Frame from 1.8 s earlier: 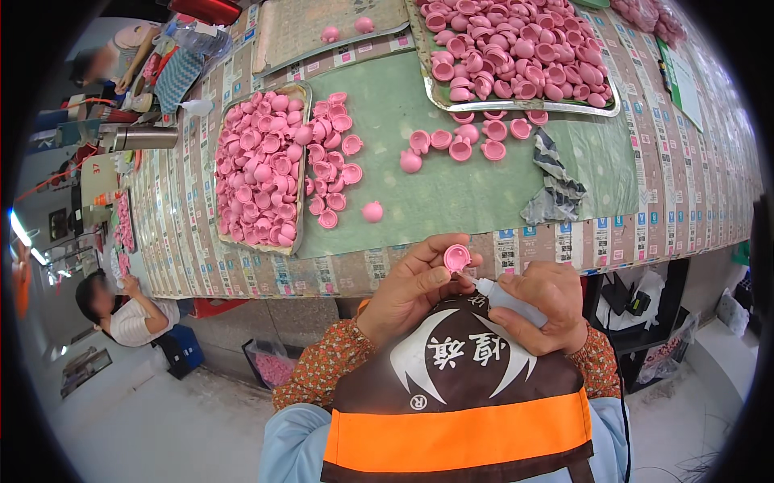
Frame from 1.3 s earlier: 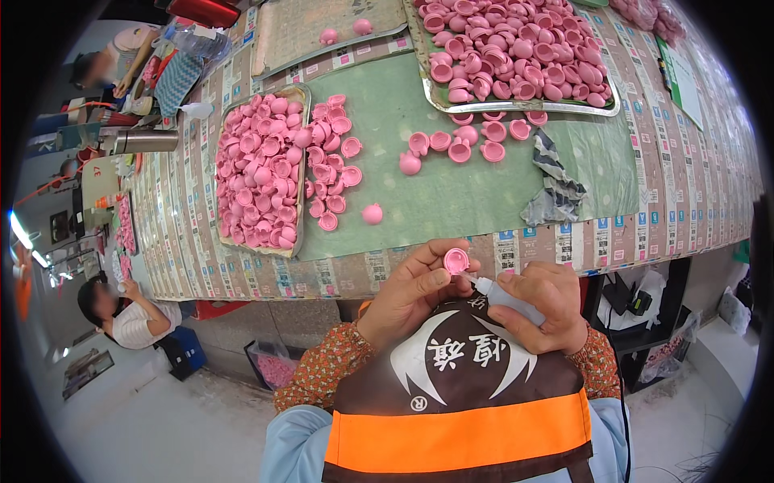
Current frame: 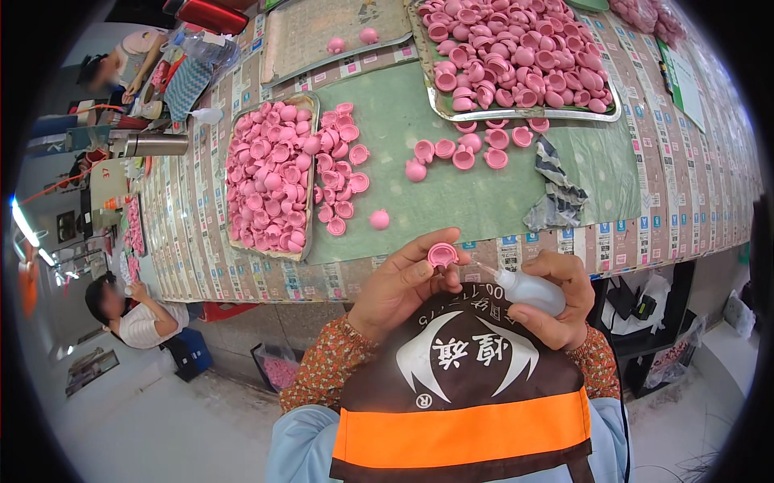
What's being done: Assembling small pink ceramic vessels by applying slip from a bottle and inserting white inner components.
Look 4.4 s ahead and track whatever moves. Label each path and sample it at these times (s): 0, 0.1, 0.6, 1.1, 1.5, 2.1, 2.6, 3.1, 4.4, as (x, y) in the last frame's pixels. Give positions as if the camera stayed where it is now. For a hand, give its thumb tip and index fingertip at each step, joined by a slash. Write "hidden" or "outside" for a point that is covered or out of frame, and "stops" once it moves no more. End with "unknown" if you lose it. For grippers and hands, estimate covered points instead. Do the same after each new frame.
translucent squeeze bottle: (531, 291) (533, 291) (544, 290) (531, 293) (523, 296) (525, 298) (528, 300) (531, 299) (630, 181)
pink half-shell piece: (443, 256) (445, 254) (464, 256) (464, 258) (465, 261) (465, 262) (466, 262) (465, 263) (457, 262)
left hand: (428, 264)/(451, 231) (430, 262)/(456, 231) (447, 259)/(478, 237) (445, 255)/(480, 247) (446, 256)/(480, 251) (447, 256)/(480, 254) (449, 257)/(479, 255) (449, 258)/(478, 256) (433, 255)/(474, 256)
right hand: (514, 318)/(531, 269) (516, 320)/(534, 269) (523, 322)/(545, 268) (513, 312)/(529, 273) (504, 313)/(514, 280) (506, 314)/(517, 281) (507, 314)/(518, 283) (512, 316)/(521, 282) (624, 180)/(637, 173)

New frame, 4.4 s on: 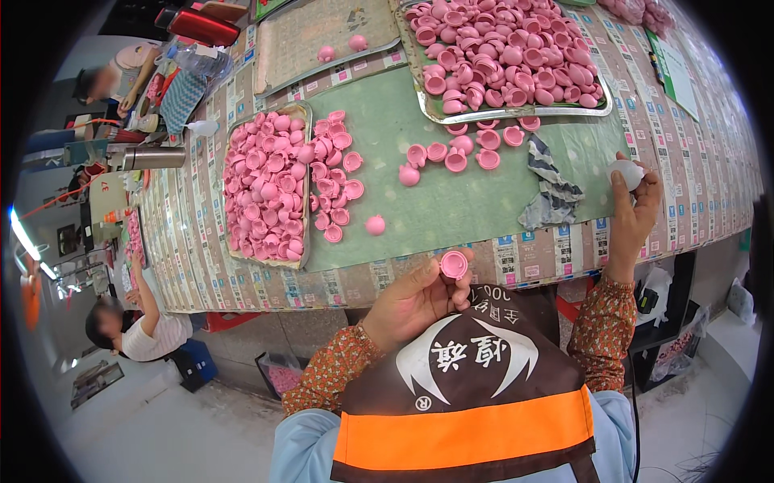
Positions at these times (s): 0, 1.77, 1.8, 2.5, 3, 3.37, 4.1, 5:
pink half-shell piece: (487, 159) (492, 201) (490, 196) (490, 192) (472, 267) (468, 270) (466, 269) (456, 267)
left hand: (429, 259)/(471, 257) (427, 257)/(457, 240) (427, 259)/(457, 240) (437, 270)/(453, 238) (453, 278)/(461, 246) (459, 284)/(464, 251) (462, 284)/(459, 258) (447, 270)/(456, 252)
right hand: (618, 174)/(632, 166) (506, 211)/(503, 194) (507, 208)/(502, 188) (500, 199)/(501, 179) (485, 278)/(481, 252) (486, 280)/(478, 256) (480, 283)/(475, 257) (461, 280)/(464, 247)

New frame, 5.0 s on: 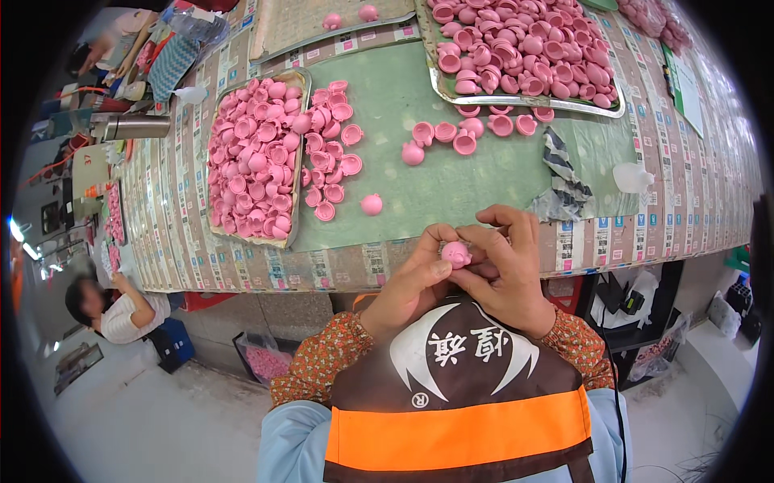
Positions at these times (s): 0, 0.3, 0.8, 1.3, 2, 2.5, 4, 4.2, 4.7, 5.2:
pink half-shell piece: (453, 255) (456, 259) (460, 266) stops
pink half-shell piece: (458, 255) (461, 259) (463, 266) stops
left hand: (450, 258)/(458, 239) (454, 273)/(449, 242) (456, 275)/(448, 251) (454, 279)/(449, 253) (455, 287)/(436, 263) (456, 285)/(437, 261) stops
right hand: (460, 268)/(467, 234) (470, 270)/(469, 240) (468, 277)/(468, 248) (465, 278)/(466, 250) (469, 289)/(466, 266) (468, 287)/(468, 266) (470, 280)/(470, 269) stops

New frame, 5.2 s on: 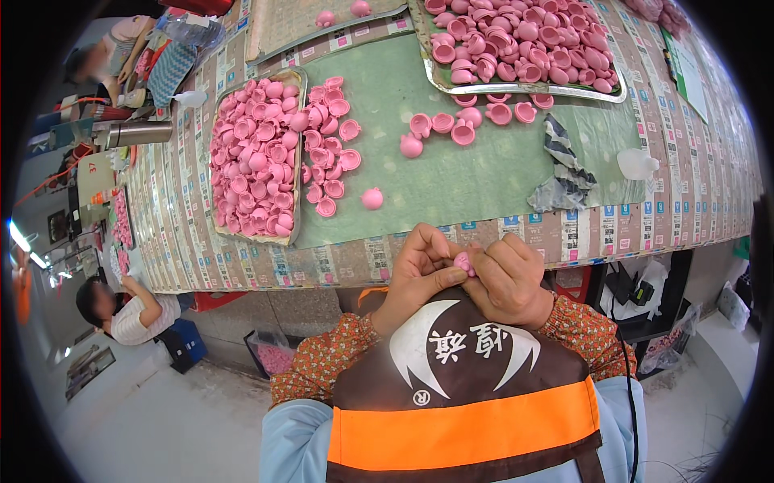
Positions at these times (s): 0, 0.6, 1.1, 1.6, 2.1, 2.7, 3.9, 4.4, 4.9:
pink half-shell piece: (463, 263) (453, 250) (452, 249) (457, 242) (461, 252) (458, 247) (361, 66) (341, 15) (338, 13)
pink half-shell piece: (466, 263) (457, 250) (454, 249) (459, 242) (463, 252) (460, 247) (365, 67) (343, 15) (338, 13)
left hand: (461, 272)/(440, 252) (440, 243)/(446, 236) (432, 233)/(454, 230) (441, 246)/(446, 227) (446, 250)/(452, 239) (445, 250)/(449, 228) (356, 65)/(353, 63) (343, 14)/(333, 11) (328, 102)/(327, 96)
right hand: (474, 271)/(475, 261) (454, 264)/(467, 240) (458, 263)/(467, 240) (462, 260)/(466, 223) (459, 264)/(470, 236) (461, 264)/(466, 231) (583, 212)/(603, 187) (644, 195)/(666, 183) (628, 169)/(645, 155)

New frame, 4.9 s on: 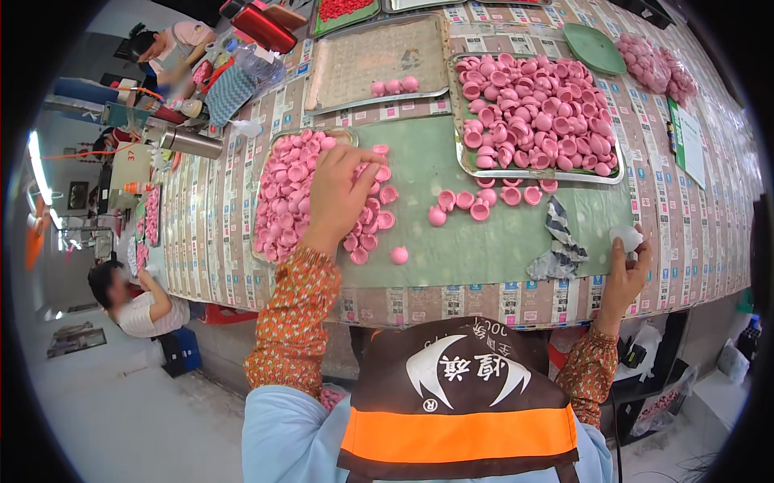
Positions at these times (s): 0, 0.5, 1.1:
translucent squeeze bottle: (625, 238) (632, 257) (581, 276)
left hand: (374, 166)/(374, 161) (371, 232)/(371, 227) (407, 264)/(403, 244)
right hand: (622, 243)/(639, 229) (636, 247)/(637, 237) (578, 271)/(588, 247)

